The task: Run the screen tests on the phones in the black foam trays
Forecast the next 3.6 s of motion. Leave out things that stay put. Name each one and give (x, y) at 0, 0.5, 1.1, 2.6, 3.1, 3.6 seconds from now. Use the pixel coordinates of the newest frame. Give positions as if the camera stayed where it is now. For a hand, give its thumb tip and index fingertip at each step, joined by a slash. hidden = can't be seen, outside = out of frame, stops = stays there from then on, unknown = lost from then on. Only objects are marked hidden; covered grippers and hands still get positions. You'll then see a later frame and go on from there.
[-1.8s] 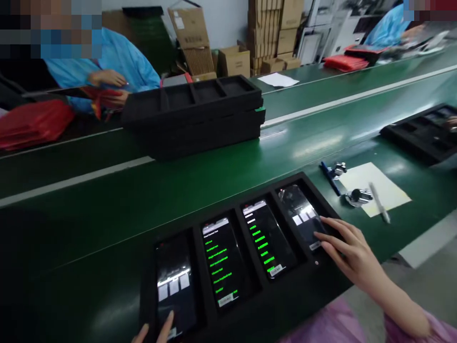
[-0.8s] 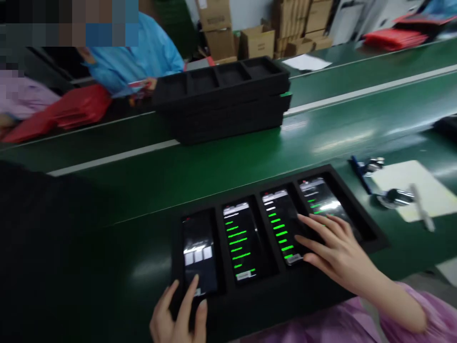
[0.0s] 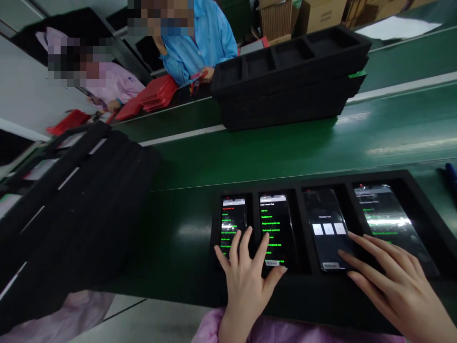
left hand: (276, 262)/(266, 237) (272, 275)/(267, 252) (271, 274)/(268, 252) unknown
right hand: (353, 274)/(340, 255) (352, 272)/(339, 255) (347, 265)/(335, 254) (372, 287)/(366, 255) (431, 289)/(404, 263) (364, 295)/(346, 265)

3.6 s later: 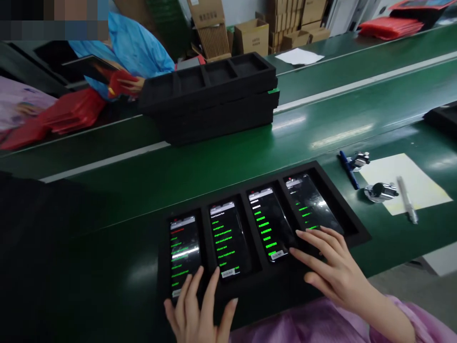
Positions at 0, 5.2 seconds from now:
black smartphone: (185, 255) (171, 259)
clear screen film with label: (185, 255) (171, 259)
left hand: (220, 294)/(217, 271) (138, 224)/(145, 218)
right hand: (304, 272)/(292, 250) (344, 223)/(333, 223)

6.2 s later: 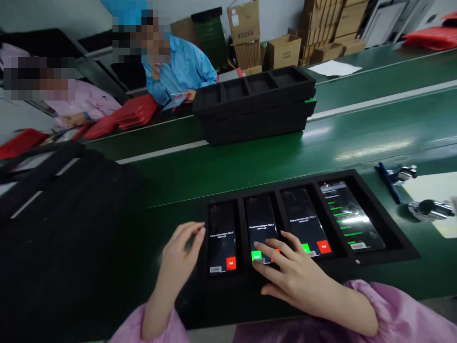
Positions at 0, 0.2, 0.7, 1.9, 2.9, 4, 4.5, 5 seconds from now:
left hand: (203, 229)/(204, 226) (205, 275)/(209, 262) (211, 291)/(213, 269) unknown
right hand: (260, 289)/(258, 267) (255, 281)/(256, 264) (342, 240)/(336, 240) (332, 204)/(324, 197) (291, 212)/(287, 206) (327, 228)/(315, 214) (351, 208)/(340, 202) (324, 204)/(316, 194)

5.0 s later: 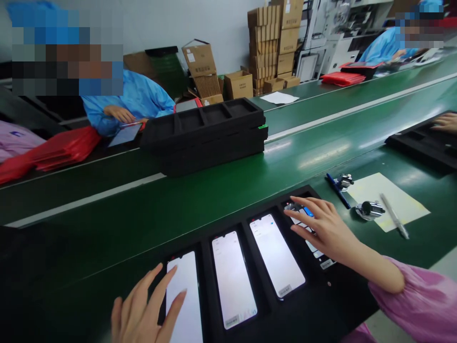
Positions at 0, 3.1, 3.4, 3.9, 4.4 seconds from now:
clear screen film with label: (313, 236) (313, 236) (313, 236) (320, 237) (327, 263)
right hand: (290, 226)/(282, 215) (305, 221)/(300, 215) (292, 218)/(296, 212) (320, 246)/(319, 250) (384, 297)/(370, 314)

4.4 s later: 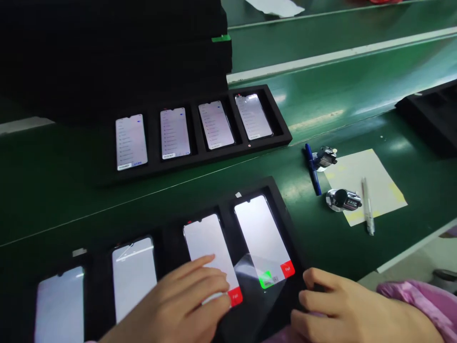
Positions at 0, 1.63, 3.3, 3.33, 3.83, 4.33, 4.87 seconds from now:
clear screen film with label: (136, 281) (136, 281) outside outside (137, 325) (123, 250) (115, 281)
clear screen film with label: (212, 259) outside (205, 276) stops
clear screen film with label: (266, 281) (253, 239) stops
left hand: (217, 301)/(238, 311) outside outside outside (30, 341)/(50, 332) (54, 285)/(69, 275) outside
right hand: outside/(299, 337) (267, 337)/(251, 330) unknown

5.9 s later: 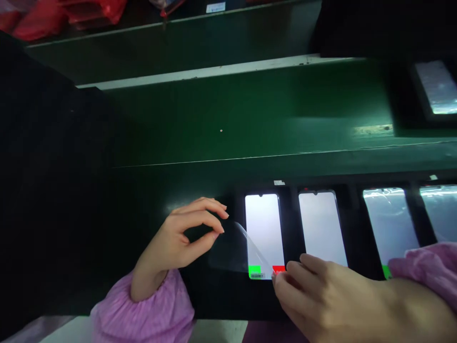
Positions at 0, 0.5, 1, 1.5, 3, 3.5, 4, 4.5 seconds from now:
clear screen film with label: (250, 248) (258, 188) (268, 176) (264, 185) (301, 236) stops
left hand: (215, 225)/(222, 237) (222, 196)/(225, 191) (226, 198)/(230, 193) (236, 239)/(255, 220) (264, 271)/(294, 266) (276, 234)/(294, 220) (291, 228)/(287, 207) (227, 244)/(221, 225)
right hand: (287, 296)/(292, 300) (274, 187)/(277, 189) (281, 176)/(289, 175) (279, 180)/(283, 182) outside/(439, 264) (427, 227)/(417, 205) (400, 226)/(379, 207) outside

